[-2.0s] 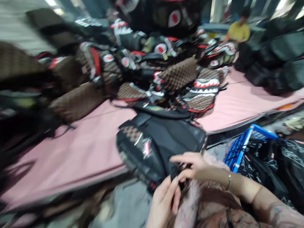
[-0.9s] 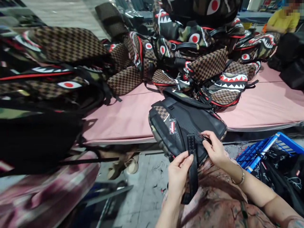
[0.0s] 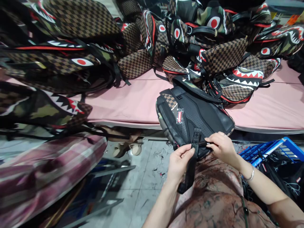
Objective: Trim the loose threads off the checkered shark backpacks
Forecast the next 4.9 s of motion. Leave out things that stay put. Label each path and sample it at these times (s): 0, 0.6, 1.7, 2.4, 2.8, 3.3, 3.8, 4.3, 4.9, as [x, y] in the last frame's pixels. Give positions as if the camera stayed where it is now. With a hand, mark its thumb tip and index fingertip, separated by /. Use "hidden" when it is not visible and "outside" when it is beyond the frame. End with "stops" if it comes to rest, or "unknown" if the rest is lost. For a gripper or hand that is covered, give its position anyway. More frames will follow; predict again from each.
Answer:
red-handled thread snips: [207, 144] [211, 139] [177, 143] [176, 148] [176, 153] [177, 156] [183, 150] [195, 146] [187, 143]
left hand: [195, 150]/[194, 147] [138, 154]/[130, 148] [156, 141]/[154, 138] [166, 151]/[167, 149] [168, 156]/[173, 157] [169, 160]/[173, 159] [170, 151]/[172, 152] [178, 153]/[177, 148] [182, 148]/[181, 144]
right hand: [207, 144]/[204, 143] [204, 143]/[203, 135] [168, 149]/[166, 147] [174, 150]/[171, 149] [174, 155]/[172, 149] [177, 158]/[173, 152] [179, 152]/[180, 148] [184, 148]/[186, 143] [191, 146]/[187, 138]

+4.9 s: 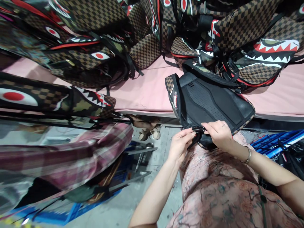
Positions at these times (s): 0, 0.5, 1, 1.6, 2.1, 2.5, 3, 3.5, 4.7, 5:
checkered shark backpack: [210, 106] [210, 107] [210, 106] [210, 106] [211, 106] [211, 107] [210, 108] [206, 106] [200, 101] [200, 101]
red-handled thread snips: [200, 129] [206, 125] [208, 127] [204, 132] [199, 133] [204, 127] [209, 127] [200, 119] [195, 105] [194, 105]
left hand: [196, 134]/[194, 130] [191, 128]/[190, 134] [191, 134]/[190, 131] [192, 137]/[190, 133] [193, 137]/[192, 134] [184, 139]/[183, 138] [195, 143]/[197, 145] [186, 116]/[184, 111] [189, 110]/[189, 107] [191, 110]/[190, 106]
right hand: [204, 132]/[201, 125] [207, 125]/[202, 124] [207, 129]/[203, 124] [204, 132]/[201, 133] [202, 132]/[200, 133] [203, 129]/[199, 129] [197, 116]/[196, 112] [188, 114]/[193, 113] [195, 105]/[192, 104] [194, 105]/[192, 103]

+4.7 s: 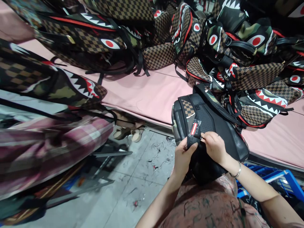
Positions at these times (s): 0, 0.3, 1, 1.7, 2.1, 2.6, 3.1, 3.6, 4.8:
checkered shark backpack: [209, 136] [209, 136] [210, 138] [209, 140] [208, 139] [205, 139] [203, 139] [201, 138] [200, 135]
red-handled thread snips: [203, 139] [202, 138] [213, 147] [208, 138] [206, 135] [203, 133] [200, 132] [191, 120] [189, 112]
left hand: [197, 144]/[196, 139] [199, 144]/[197, 138] [192, 135]/[192, 131] [191, 135]/[191, 128] [189, 135]/[189, 129] [183, 135]/[185, 131] [179, 136]/[182, 132] [173, 140]/[175, 129] [173, 137]/[176, 129]
right hand: [203, 139]/[200, 136] [203, 139]/[200, 135] [205, 134]/[206, 133] [201, 133]/[203, 133] [199, 132]/[200, 133] [195, 130]/[196, 130] [190, 123]/[191, 122] [188, 126]/[189, 124] [185, 120]/[186, 117]

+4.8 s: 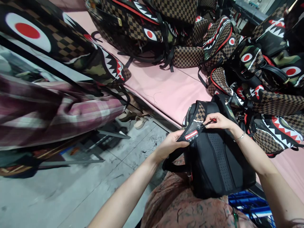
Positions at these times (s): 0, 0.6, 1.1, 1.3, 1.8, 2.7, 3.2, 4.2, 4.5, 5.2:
checkered shark backpack: [217, 149] [219, 151] [219, 151] [217, 153] [218, 154] [219, 154] [221, 155] [223, 158] [220, 152] [220, 153]
red-handled thread snips: [210, 122] [206, 127] [204, 120] [209, 125] [207, 126] [200, 131] [217, 131] [239, 134] [219, 145] [220, 155]
left hand: [191, 144]/[194, 135] [195, 145]/[197, 139] [193, 144]/[195, 134] [191, 143]/[194, 134] [191, 143]/[194, 135] [195, 147]/[197, 136] [205, 147]/[204, 134] [199, 153]/[195, 134] [177, 143]/[180, 141] [194, 144]/[194, 145]
right hand: [205, 129]/[205, 126] [201, 135]/[200, 132] [204, 123]/[204, 119] [209, 127]/[207, 123] [207, 128]/[204, 125] [201, 133]/[197, 130] [216, 132]/[216, 128] [232, 128]/[227, 135] [219, 148]/[221, 142] [205, 150]/[206, 149]

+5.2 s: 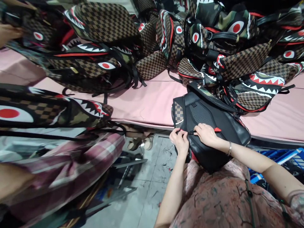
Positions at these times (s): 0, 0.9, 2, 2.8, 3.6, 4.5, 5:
checkered shark backpack: [210, 129] [210, 131] [200, 127] [204, 125] [205, 126] [215, 121] [205, 126]
red-handled thread snips: [209, 130] [229, 112] [224, 140] [225, 131] [226, 130] [224, 138] [223, 147]
left hand: [185, 133]/[186, 134] [191, 143]/[193, 142] [218, 139]/[214, 128] [208, 132]/[208, 134] [214, 132]/[209, 134] [219, 122]/[213, 125] [218, 123]/[213, 129]
right hand: [194, 133]/[196, 132] [225, 115]/[226, 109] [219, 141]/[216, 136] [231, 132]/[227, 128] [229, 132]/[225, 129] [220, 140]/[220, 132] [220, 144]/[218, 144]

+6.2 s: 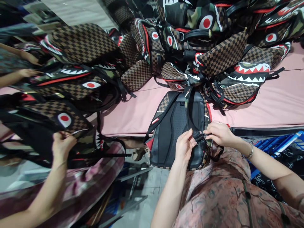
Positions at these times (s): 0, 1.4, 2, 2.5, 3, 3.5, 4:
red-handled thread snips: [204, 135] hidden hidden [218, 128] [212, 134] [211, 126] [214, 127]

